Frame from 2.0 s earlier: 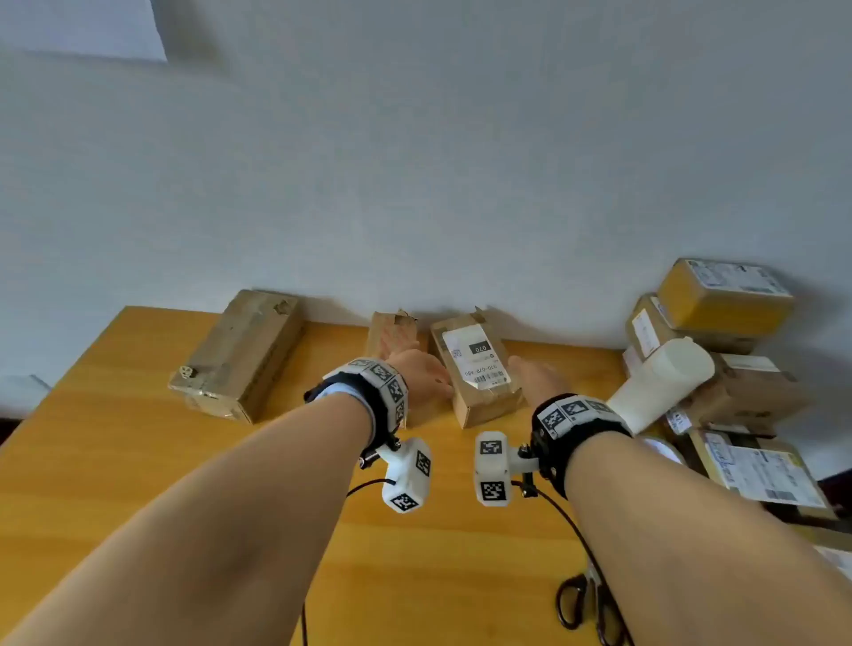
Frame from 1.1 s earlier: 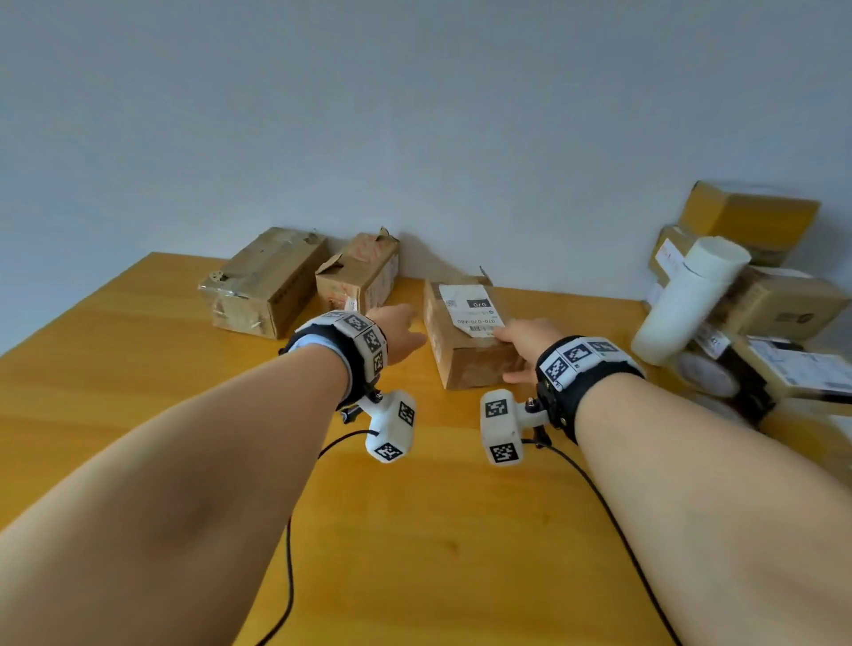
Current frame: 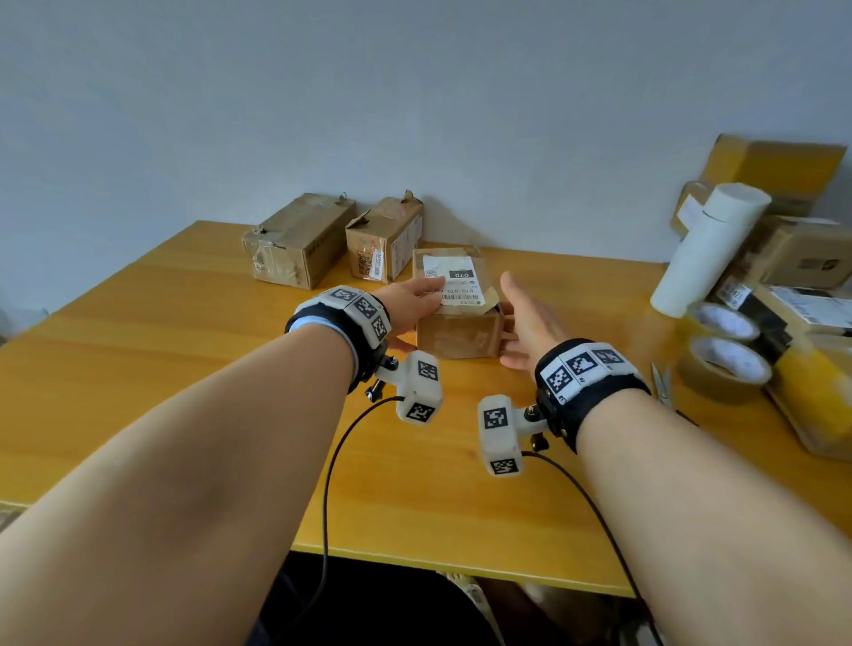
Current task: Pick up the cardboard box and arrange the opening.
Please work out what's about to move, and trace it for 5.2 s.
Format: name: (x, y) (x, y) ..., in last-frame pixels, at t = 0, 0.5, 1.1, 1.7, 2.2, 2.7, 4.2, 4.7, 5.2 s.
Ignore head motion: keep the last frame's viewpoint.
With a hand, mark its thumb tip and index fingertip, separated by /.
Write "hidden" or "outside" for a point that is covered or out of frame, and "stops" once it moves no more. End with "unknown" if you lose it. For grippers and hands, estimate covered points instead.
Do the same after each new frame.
cardboard box with white shipping label: (457, 301) (457, 295) (460, 291) (463, 281) stops
left hand: (443, 296)/(446, 281) (453, 272)/(441, 288) (431, 285)/(453, 269) (476, 293)/(466, 271) (453, 292)/(459, 288) (461, 288)/(453, 294) (455, 284)/(450, 287) (454, 281)/(451, 284) (449, 291)/(456, 290)
right hand: (504, 268)/(493, 302) (505, 248)/(504, 294) (497, 273)/(497, 300) (470, 290)/(470, 272) (470, 281)/(466, 284) (466, 290)/(462, 290) (456, 300)/(454, 283) (469, 301)/(457, 284) (462, 281)/(457, 283)

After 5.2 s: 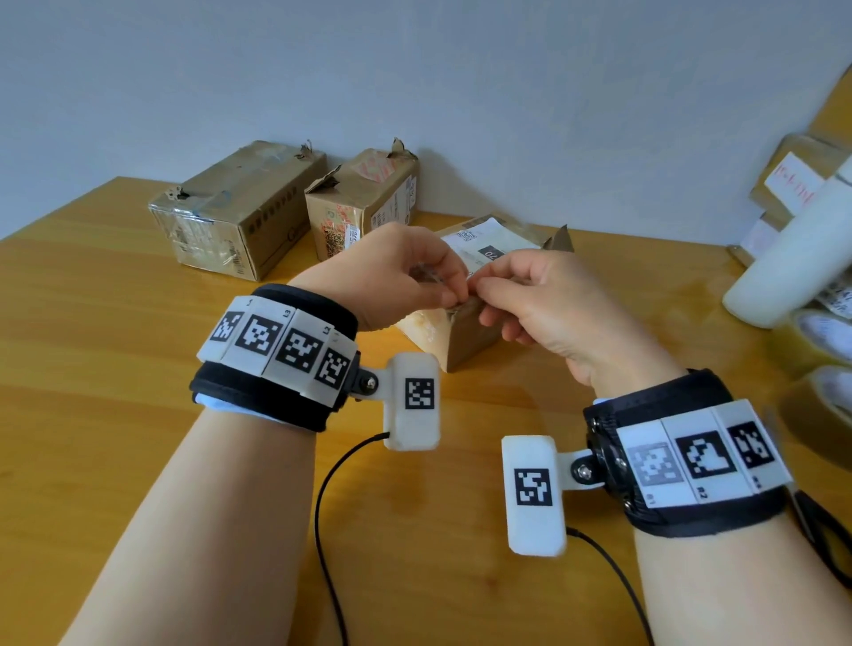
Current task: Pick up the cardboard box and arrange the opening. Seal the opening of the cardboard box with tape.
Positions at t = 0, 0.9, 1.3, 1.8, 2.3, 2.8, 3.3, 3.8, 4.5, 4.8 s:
cardboard box with white shipping label: (482, 289) (487, 288) (486, 288) (487, 282) (513, 289) (509, 289) (512, 285) (508, 282) (494, 281) (494, 281)
brown packing tape roll: (820, 414) (820, 414) (820, 414) (820, 414) (820, 414) outside (741, 344) (624, 331) (562, 305) (576, 305)
left hand: (457, 298)/(468, 298) (466, 305)/(478, 300) (462, 303)/(475, 288) (469, 288)/(504, 281) (498, 303)/(517, 282) (506, 320)/(518, 290) (507, 319)/(519, 290) (508, 291)/(529, 265) (543, 276)/(549, 270) (524, 248)/(525, 242)
right hand: (477, 281)/(468, 284) (465, 283)/(472, 285) (485, 274)/(476, 273) (512, 256)/(508, 245) (600, 306)/(588, 315) (786, 380)/(766, 347) (691, 396)/(685, 384) (620, 312)/(617, 288) (553, 293)/(560, 265) (556, 270)/(570, 253)

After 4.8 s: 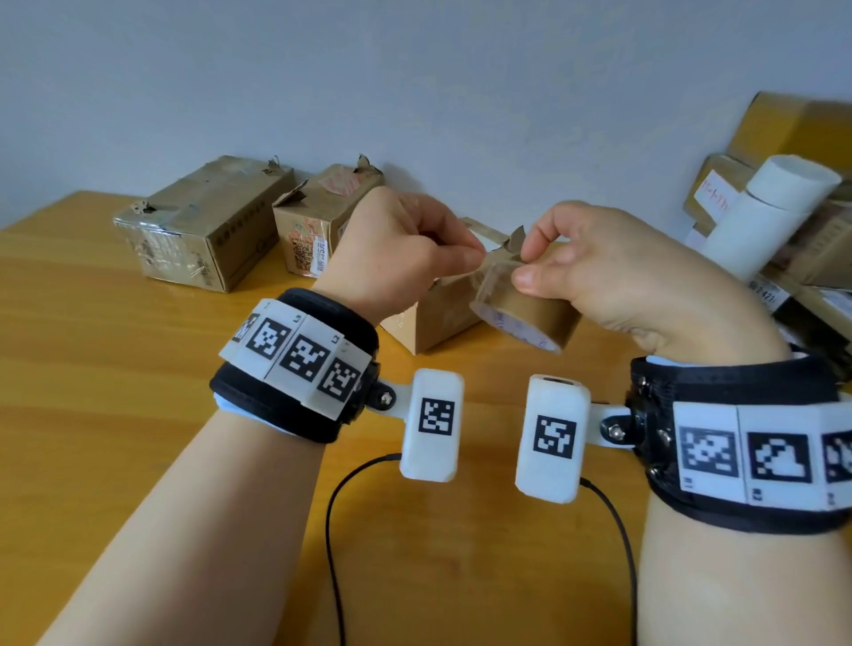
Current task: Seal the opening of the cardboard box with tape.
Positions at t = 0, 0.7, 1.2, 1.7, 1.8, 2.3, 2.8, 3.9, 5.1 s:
cardboard box with white shipping label: (450, 289) (450, 289) (455, 282) (445, 281) (446, 281) (435, 278) (435, 277) (450, 275) (454, 274)
brown packing tape roll: (526, 306) (562, 326) (535, 337) (510, 345) (512, 343) (508, 343) (509, 333) (484, 333) (478, 348)
left hand: (476, 256)/(476, 250) (410, 193)/(424, 159) (437, 289)/(441, 287) (436, 285)/(463, 279) (435, 286)/(464, 280) (447, 225)/(446, 249) (453, 221)/(438, 255) (436, 259)/(429, 269) (439, 271)/(429, 277)
right hand: (504, 275)/(516, 259) (507, 257)/(510, 270) (491, 270)/(495, 286) (470, 282)/(473, 296) (473, 281)/(475, 295) (462, 279)/(464, 291) (456, 259)/(464, 282) (465, 248)/(472, 286) (456, 278)/(469, 299)

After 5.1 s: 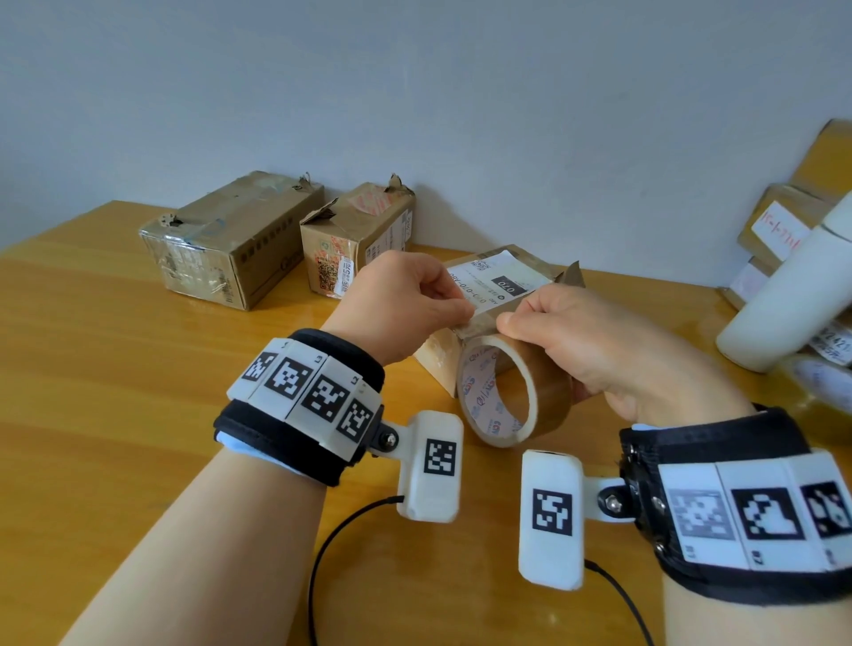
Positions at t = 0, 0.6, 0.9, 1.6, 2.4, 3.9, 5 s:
cardboard box with white shipping label: (495, 309) (495, 309) (498, 310) (501, 310) (504, 311) (537, 327) (533, 319)
brown packing tape roll: (514, 389) (513, 388) (511, 389) (516, 412) (499, 404) (481, 402) (477, 388)
left hand: (473, 301)/(462, 307) (477, 306)/(462, 301) (467, 300)/(479, 302) (490, 318)/(494, 303) (510, 331)/(489, 309) (471, 339)/(489, 305) (502, 317)/(468, 281)
right hand: (492, 310)/(506, 334) (492, 311)/(505, 333) (492, 313)/(506, 336) (478, 328)/(479, 352) (503, 318)/(490, 347) (481, 338)/(497, 328) (701, 425)/(695, 426)

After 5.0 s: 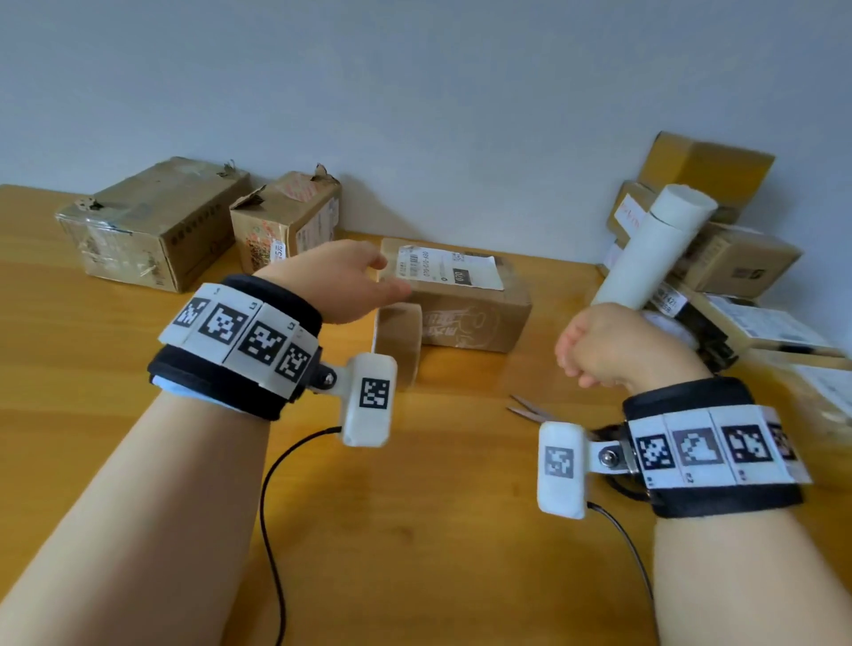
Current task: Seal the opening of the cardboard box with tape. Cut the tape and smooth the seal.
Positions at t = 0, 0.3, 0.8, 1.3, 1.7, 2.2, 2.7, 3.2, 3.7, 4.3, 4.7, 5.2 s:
brown packing tape roll: (398, 342) (397, 347) (387, 341) (375, 320) (373, 326) (367, 328) (366, 332) (362, 335) (360, 335) (370, 339) (374, 333) (376, 322)
black-handled scissors: (566, 429) (566, 429) (510, 393) (494, 336) (471, 306) (446, 291) (447, 295) (444, 310) (456, 344) (434, 362) stops
left hand: (415, 283)/(388, 257) (423, 300)/(377, 293) (411, 297)/(374, 331) (393, 305)/(383, 318) (397, 301)/(388, 315) (392, 301)/(383, 317) (389, 306)/(383, 319) (382, 311)/(377, 322) (374, 311)/(382, 319) (385, 318)/(390, 316) (393, 325)/(393, 313) (387, 347)/(401, 298)
right hand: (565, 359)/(563, 361) (590, 433)/(585, 414) (529, 424)/(519, 390) (498, 371)/(496, 345) (481, 337)/(470, 332) (460, 316)/(455, 320) (463, 318)/(454, 317) (457, 336)/(449, 330) (460, 374)/(449, 348) (391, 292)/(395, 311) (405, 301)/(396, 309) (391, 292)/(392, 305)

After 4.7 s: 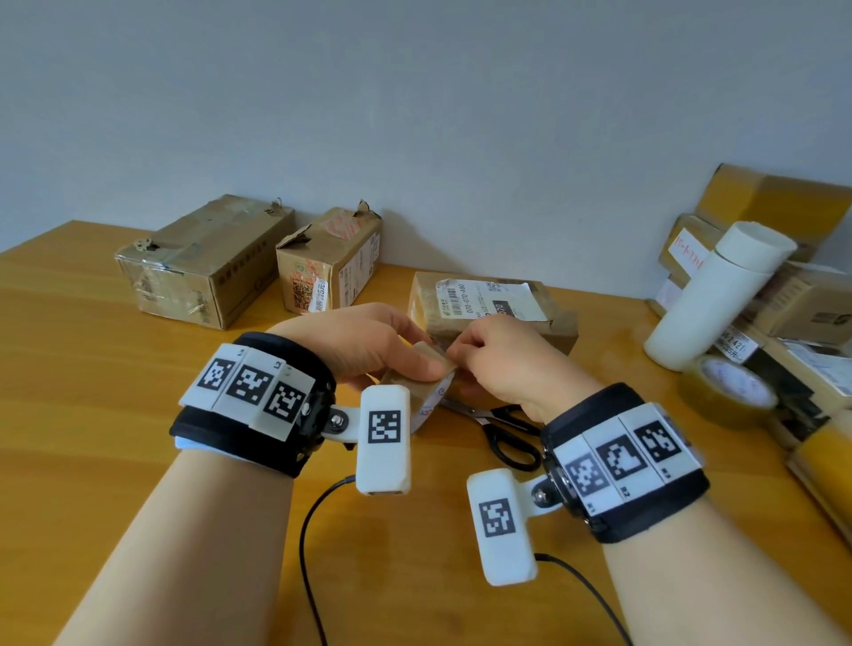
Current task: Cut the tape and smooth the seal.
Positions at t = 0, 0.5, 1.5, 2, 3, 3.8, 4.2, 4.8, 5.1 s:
brown packing tape roll: (421, 386) (424, 377) (439, 302) (545, 253) (619, 377) (619, 377) (619, 377) (619, 377) hidden
left hand: (441, 378)/(439, 362) (434, 402)/(447, 344) (451, 343)/(441, 269) (475, 290)/(446, 195) (445, 321)/(451, 299) (431, 339)/(447, 315) (440, 331)/(448, 315) (434, 328)/(439, 301) (426, 332)/(425, 313)
right hand: (450, 347)/(441, 355) (438, 340)/(439, 354) (450, 266)/(460, 299) (541, 223)/(539, 244) (443, 305)/(462, 310) (438, 325)/(464, 307) (479, 332)/(466, 309) (450, 333)/(464, 307) (490, 323)/(463, 302)

